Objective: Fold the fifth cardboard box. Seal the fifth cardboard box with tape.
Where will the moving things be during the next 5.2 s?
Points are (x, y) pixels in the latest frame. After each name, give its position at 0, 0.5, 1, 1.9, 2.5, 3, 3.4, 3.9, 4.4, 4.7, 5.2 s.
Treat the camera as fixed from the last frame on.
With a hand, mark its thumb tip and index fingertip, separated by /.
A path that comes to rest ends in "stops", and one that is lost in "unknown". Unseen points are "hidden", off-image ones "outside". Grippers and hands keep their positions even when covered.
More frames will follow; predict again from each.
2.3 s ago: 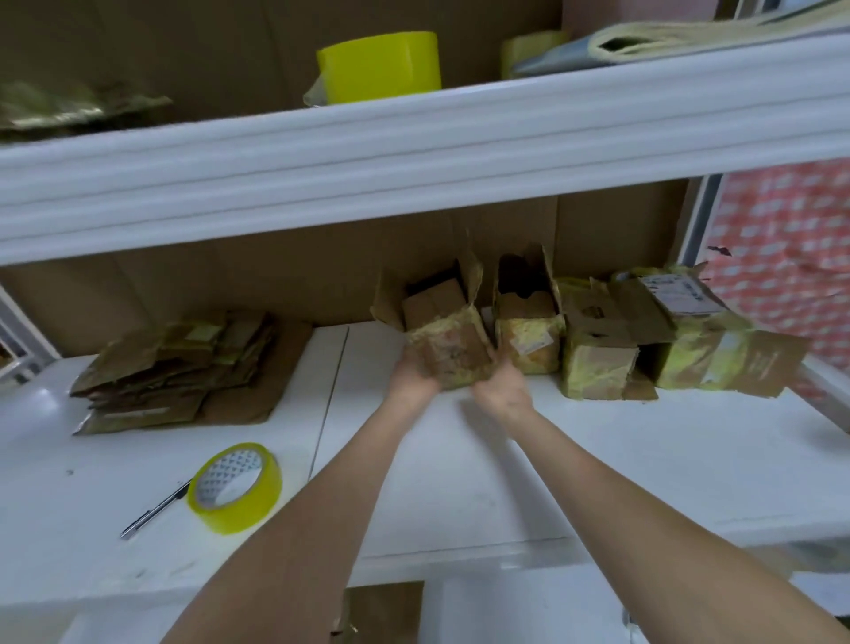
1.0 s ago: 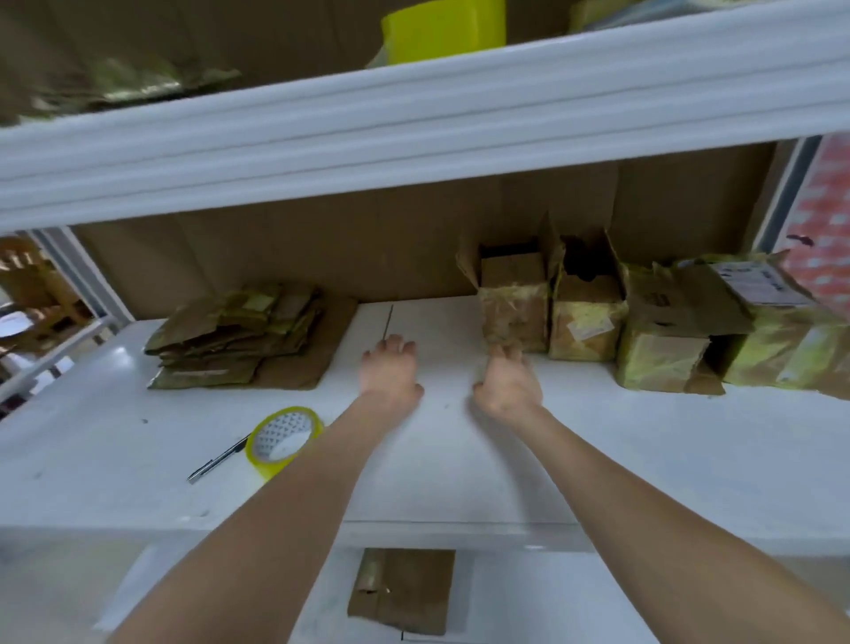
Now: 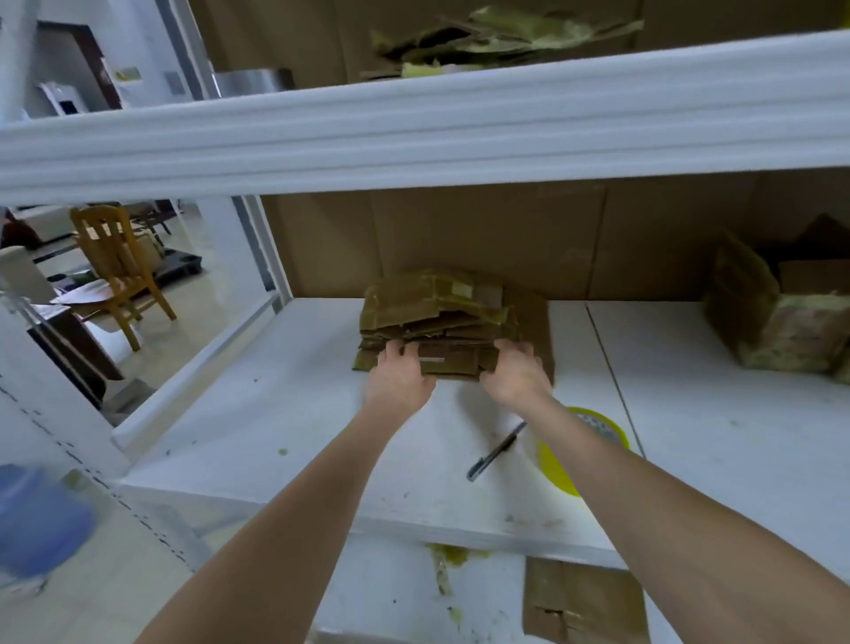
brown cardboard box with pale label: (428, 301) (414, 297) (363, 287) (299, 371) (302, 385) (315, 389) (325, 388) (335, 397) stops
left hand: (431, 370)/(413, 339) (368, 308)/(347, 300) (307, 279)/(309, 289) (272, 380)/(243, 326) (279, 377)/(281, 360) (318, 353)/(308, 301) (319, 357)/(331, 335) (336, 374)/(343, 344) (356, 389)/(360, 346) stops
right hand: (486, 370)/(498, 340) (456, 288)/(473, 298) (408, 319)/(422, 293) (317, 386)/(394, 317) (334, 390)/(344, 363) (353, 363)/(391, 312) (358, 367)/(370, 338) (371, 368)/(380, 347) (379, 371)/(382, 353) (376, 367)/(379, 351) (535, 445)/(557, 414)

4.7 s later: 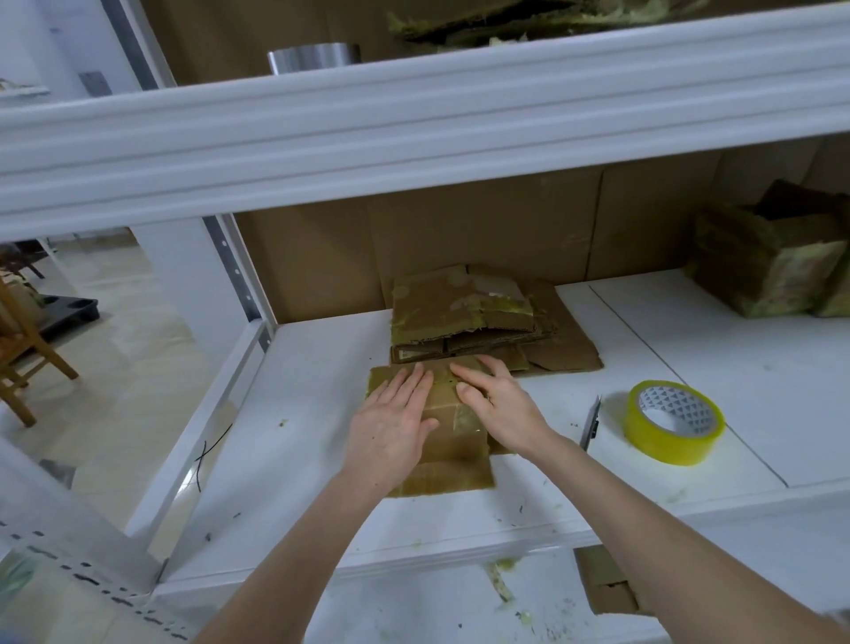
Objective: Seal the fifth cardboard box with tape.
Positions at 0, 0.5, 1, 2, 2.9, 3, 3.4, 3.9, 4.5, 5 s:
brown cardboard box with pale label: (438, 425) (446, 426) (441, 429) (437, 430) (437, 430) (437, 430) (437, 430) (454, 431) (467, 425) (472, 423)
yellow tape roll: (673, 421) (685, 419) (506, 347) (437, 346) (449, 349) (449, 351) (442, 356) (441, 353) (510, 351) (514, 346)
left hand: (439, 410)/(429, 361) (433, 413)/(424, 367) (434, 417)/(429, 370) (374, 344)/(375, 363) (359, 374)/(361, 393) (363, 379)/(364, 399) (352, 395)/(336, 383) (430, 416)/(410, 363) (458, 412)/(438, 356) (469, 415)/(451, 356)
right hand: (456, 380)/(447, 362) (634, 426)/(642, 391) (494, 303)/(490, 296) (437, 349)/(450, 312) (406, 339)/(420, 310) (405, 342)/(416, 312) (400, 345)/(405, 310) (450, 360)/(459, 324) (499, 337)/(494, 284) (530, 337)/(515, 291)

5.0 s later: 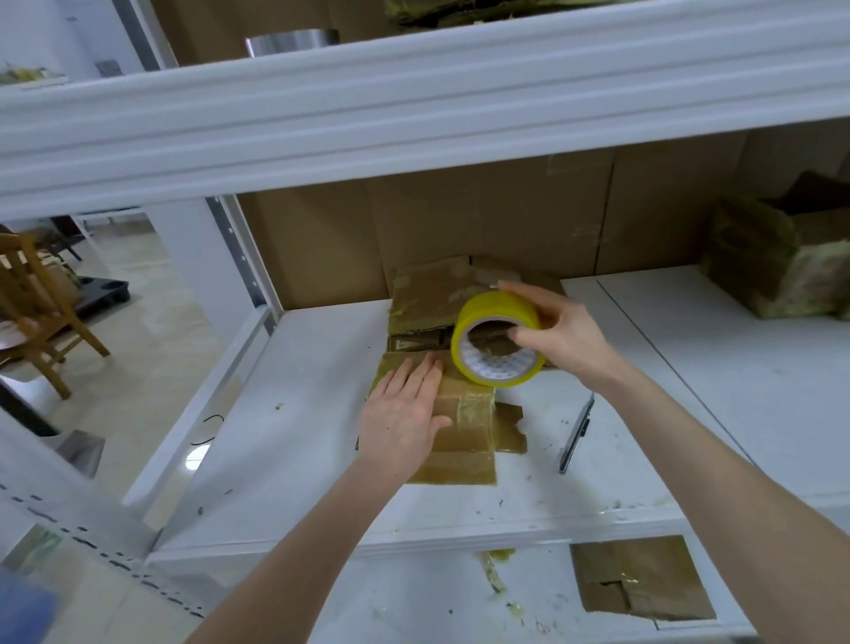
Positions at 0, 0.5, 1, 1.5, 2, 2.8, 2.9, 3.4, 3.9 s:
brown cardboard box with pale label: (445, 416) (438, 406) (427, 400) (431, 400) (428, 401) (430, 387) stops
yellow tape roll: (498, 340) (549, 375) (540, 389) (576, 392) (585, 393) (588, 374) (590, 375) (581, 392) (590, 394)
slim metal utility knife: (576, 434) (576, 434) (576, 434) (576, 434) (576, 434) (562, 415) (582, 417) (485, 383) (493, 366)
left hand: (453, 408)/(438, 348) (432, 407)/(437, 354) (494, 395)/(481, 341) (481, 401)/(475, 360) (476, 403)/(475, 362) (615, 448)/(583, 424) (575, 455)/(567, 424) (470, 398)/(467, 403) (502, 375)/(499, 354)
right hand: (515, 331)/(501, 284) (541, 333)/(528, 322) (532, 358)/(522, 339) (539, 368)/(534, 356) (535, 363)/(537, 356) (536, 334)/(531, 331) (536, 335)/(530, 332) (541, 346)/(538, 346) (539, 345)/(536, 350)

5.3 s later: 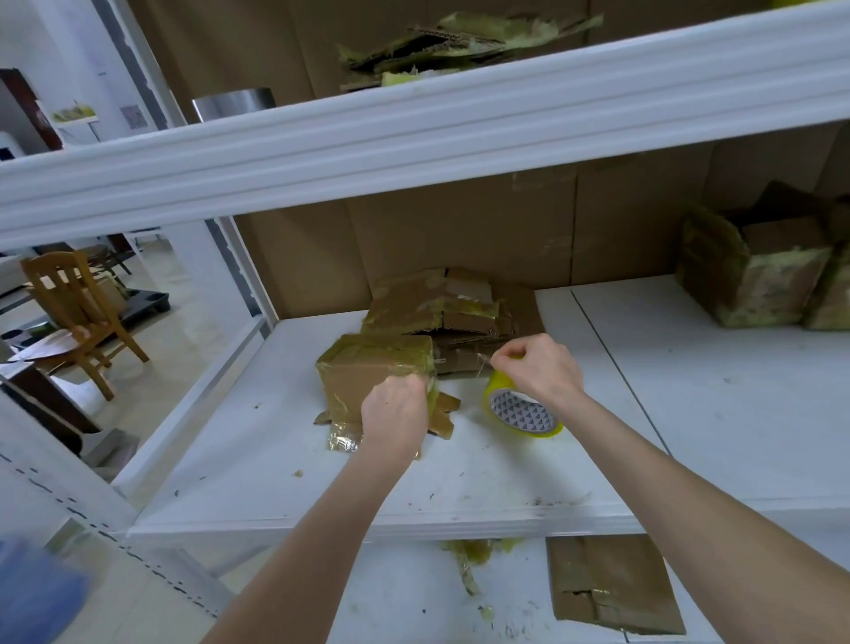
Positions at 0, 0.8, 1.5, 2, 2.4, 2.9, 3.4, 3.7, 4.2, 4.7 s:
brown cardboard box with pale label: (376, 389) (376, 389) (376, 389) (376, 389) (378, 386) (385, 399) (387, 400) (387, 402) (387, 401) (376, 410)
yellow tape roll: (523, 402) (584, 406) (585, 390) (558, 395) (550, 410) stops
slim metal utility knife: (433, 378) hidden hidden (436, 425) stops
left hand: (399, 394)/(421, 382) (542, 365)/(536, 336) (511, 370)/(498, 355) (440, 394)/(448, 394) (329, 344)/(334, 326) (351, 364)/(352, 350) (367, 371)/(364, 348) (364, 373)/(363, 350) (370, 393)/(372, 383) (348, 388)/(365, 365)
right hand: (499, 353)/(491, 360) (563, 355)/(561, 360) (568, 376)/(568, 343) (518, 394)/(519, 385) (409, 345)/(423, 325) (396, 358)/(432, 346) (411, 365)/(430, 347) (412, 366)/(431, 348) (403, 364)/(426, 351) (431, 366)/(424, 362)

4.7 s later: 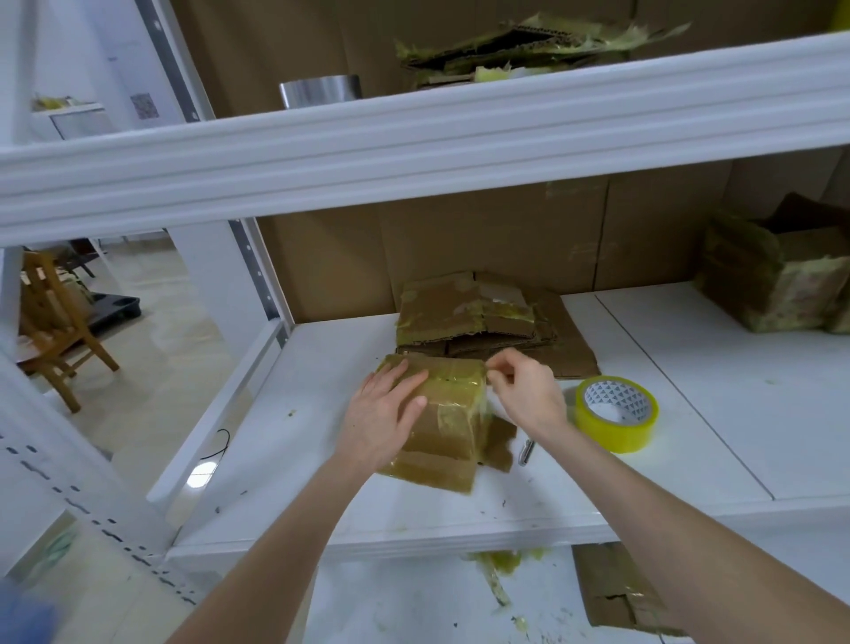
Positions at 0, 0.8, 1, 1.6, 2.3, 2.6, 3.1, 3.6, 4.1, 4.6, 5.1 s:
brown cardboard box with pale label: (436, 416) (436, 420) (445, 409) (440, 397) (448, 421) (449, 402) (447, 401) (448, 399) (471, 396) stops
yellow tape roll: (615, 413) (615, 413) (615, 413) (615, 413) (615, 413) (615, 413) (620, 413) (583, 379) (579, 374) (594, 382) (610, 364)
slim metal utility knife: (527, 450) (527, 450) (527, 450) (527, 450) (527, 450) (527, 450) (527, 450) (528, 430) (549, 411) (568, 398) (586, 371)
left hand: (425, 392)/(424, 369) (464, 419)/(459, 380) (462, 397)/(458, 357) (435, 413)/(436, 366) (430, 432)/(444, 396) (435, 413)/(447, 376) (439, 402)/(454, 362) (441, 404)/(453, 363) (463, 404)/(482, 377) (476, 405)/(485, 360) (571, 392)/(547, 364)
right hand: (495, 369)/(485, 365) (474, 427)/(468, 398) (478, 399)/(476, 374) (456, 403)/(449, 362) (459, 433)/(456, 398) (465, 404)/(458, 377) (538, 401)/(553, 373) (570, 389)/(572, 370) (579, 377)/(585, 363) (592, 369)/(593, 372) (620, 345)/(622, 336)

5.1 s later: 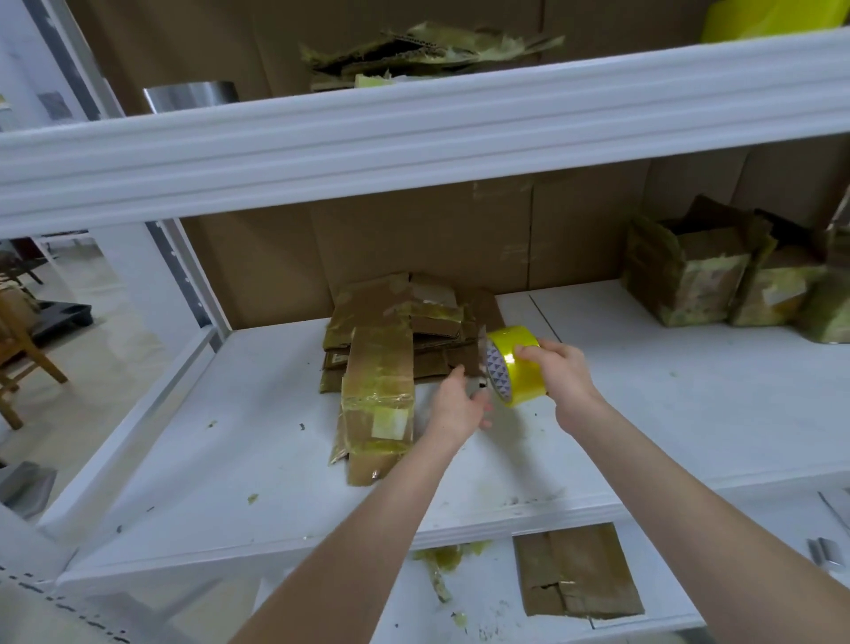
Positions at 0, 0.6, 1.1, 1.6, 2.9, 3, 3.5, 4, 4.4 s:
yellow tape roll: (514, 364) (524, 362) (454, 397) (452, 378) (464, 400) (456, 408) (454, 409) (434, 395) (428, 400)
slim metal utility knife: (481, 372) (458, 370) (280, 448) (250, 458) stops
left hand: (479, 392)/(461, 365) (435, 365)/(450, 381) (283, 468)/(273, 489) (408, 346)/(389, 309) (316, 366)/(325, 377) (310, 374)/(320, 384) (303, 401)/(310, 407) (329, 385)/(333, 392) (331, 388)/(331, 387)
right hand: (516, 345)/(521, 337) (517, 345)/(515, 349) (452, 382)/(452, 388) (458, 371)/(452, 368) (451, 384)/(460, 391) (447, 391)/(451, 395) (446, 387)/(450, 380) (432, 378)/(446, 376) (424, 384)/(440, 382)

